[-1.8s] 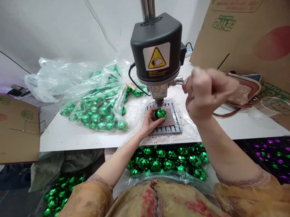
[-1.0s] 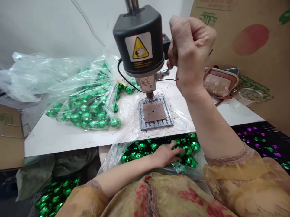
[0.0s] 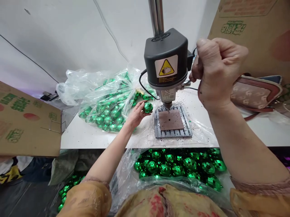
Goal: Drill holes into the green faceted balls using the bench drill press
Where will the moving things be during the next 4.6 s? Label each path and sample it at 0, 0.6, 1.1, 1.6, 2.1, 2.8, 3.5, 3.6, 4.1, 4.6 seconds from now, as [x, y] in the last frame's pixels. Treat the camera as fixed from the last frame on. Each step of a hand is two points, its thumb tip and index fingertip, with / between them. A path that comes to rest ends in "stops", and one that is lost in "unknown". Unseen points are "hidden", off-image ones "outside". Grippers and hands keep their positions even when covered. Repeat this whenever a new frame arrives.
green faceted ball: [148, 108] [154, 113] [155, 113] [163, 111] [166, 113] [170, 116] stops
drill press lever with red knob: [191, 80] [192, 80] [191, 81] [193, 81] [193, 81] [193, 82] [191, 86] stops
left hand: [146, 102]/[147, 101] [149, 108]/[153, 106] [151, 108]/[153, 108] [165, 114]/[160, 106] [166, 114]/[163, 108] [172, 120]/[168, 111] stops
right hand: [197, 40]/[202, 69] [198, 38]/[203, 69] [198, 34]/[204, 71] [202, 33]/[206, 72] [203, 38]/[206, 72] [207, 41]/[207, 72] [201, 78]/[210, 98] [201, 79]/[210, 99] [197, 93]/[211, 107] [198, 91]/[204, 108]

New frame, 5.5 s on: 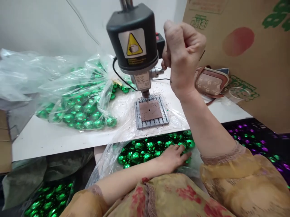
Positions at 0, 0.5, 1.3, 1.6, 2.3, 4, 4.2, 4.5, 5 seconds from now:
green faceted ball: hidden hidden [135, 102] [143, 105] [149, 107] [149, 108] [149, 109] [153, 127] hidden
drill press lever with red knob: [164, 66] [159, 65] [161, 63] [161, 64] [162, 66] [163, 78] [163, 73] [164, 68] [163, 67]
left hand: [187, 163]/[191, 152] [122, 97]/[125, 93] [134, 102]/[131, 96] [145, 106]/[141, 100] [152, 111]/[147, 103] [153, 112]/[147, 104] [153, 111]/[147, 104] [158, 132]/[152, 122] [163, 146]/[167, 143]
right hand: [166, 18]/[176, 53] [163, 27]/[170, 63] [163, 29]/[171, 66] [163, 24]/[173, 64] [164, 17]/[175, 62] [167, 87]/[177, 100] [169, 52]/[177, 79] [169, 15]/[175, 43] [163, 16]/[173, 52]

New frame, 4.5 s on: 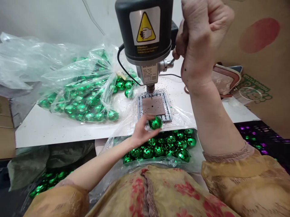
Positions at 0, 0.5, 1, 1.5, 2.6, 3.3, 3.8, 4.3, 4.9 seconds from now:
green faceted ball: [129, 93] [129, 93] [130, 93] [143, 104] [152, 104] [152, 104] [153, 104] [153, 103] [157, 141]
drill press lever with red knob: [174, 58] [174, 56] [172, 54] [174, 52] [176, 50] [172, 61] [172, 66] [172, 62] [177, 52]
left hand: [160, 128]/[154, 117] [164, 142]/[168, 140] [133, 95]/[133, 89] [145, 106]/[140, 94] [157, 107]/[150, 98] [156, 107]/[150, 98] [156, 108]/[150, 99] [156, 108]/[150, 99] [158, 148]/[158, 138]
right hand: outside/[192, 27] outside/[189, 37] outside/[186, 44] outside/[186, 44] outside/[188, 42] [185, 53]/[191, 80] [178, 70]/[191, 88] [181, 51]/[185, 79] outside/[190, 13]

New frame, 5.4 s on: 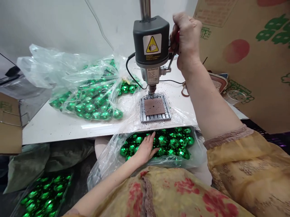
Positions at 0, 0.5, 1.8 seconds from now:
drill press lever with red knob: [173, 55] [177, 50] [177, 50]
open clear plastic bag of green balls: [155, 148] [156, 148] [154, 156]
left hand: [158, 147]/[156, 132] [142, 168]/[143, 163] [152, 211]/[150, 210]
right hand: [179, 7]/[166, 31] [197, 43]/[194, 41] [146, 162]/[138, 155]

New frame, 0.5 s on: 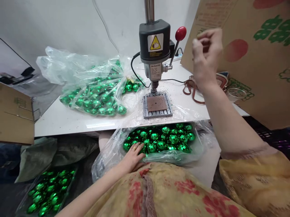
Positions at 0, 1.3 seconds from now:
open clear plastic bag of green balls: [158, 143] [155, 148]
left hand: [144, 161]/[145, 156] [152, 192]/[151, 193]
right hand: [194, 41]/[191, 40] [148, 156]/[140, 149]

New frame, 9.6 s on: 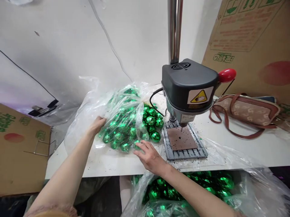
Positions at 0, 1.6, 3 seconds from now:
open clear plastic bag of green balls: [186, 193] [194, 199] [193, 201]
left hand: [110, 118]/[110, 117] [183, 212]/[180, 216] [167, 191]/[171, 168]
right hand: [141, 155]/[133, 152] [227, 203]/[218, 197] [186, 179]/[183, 167]

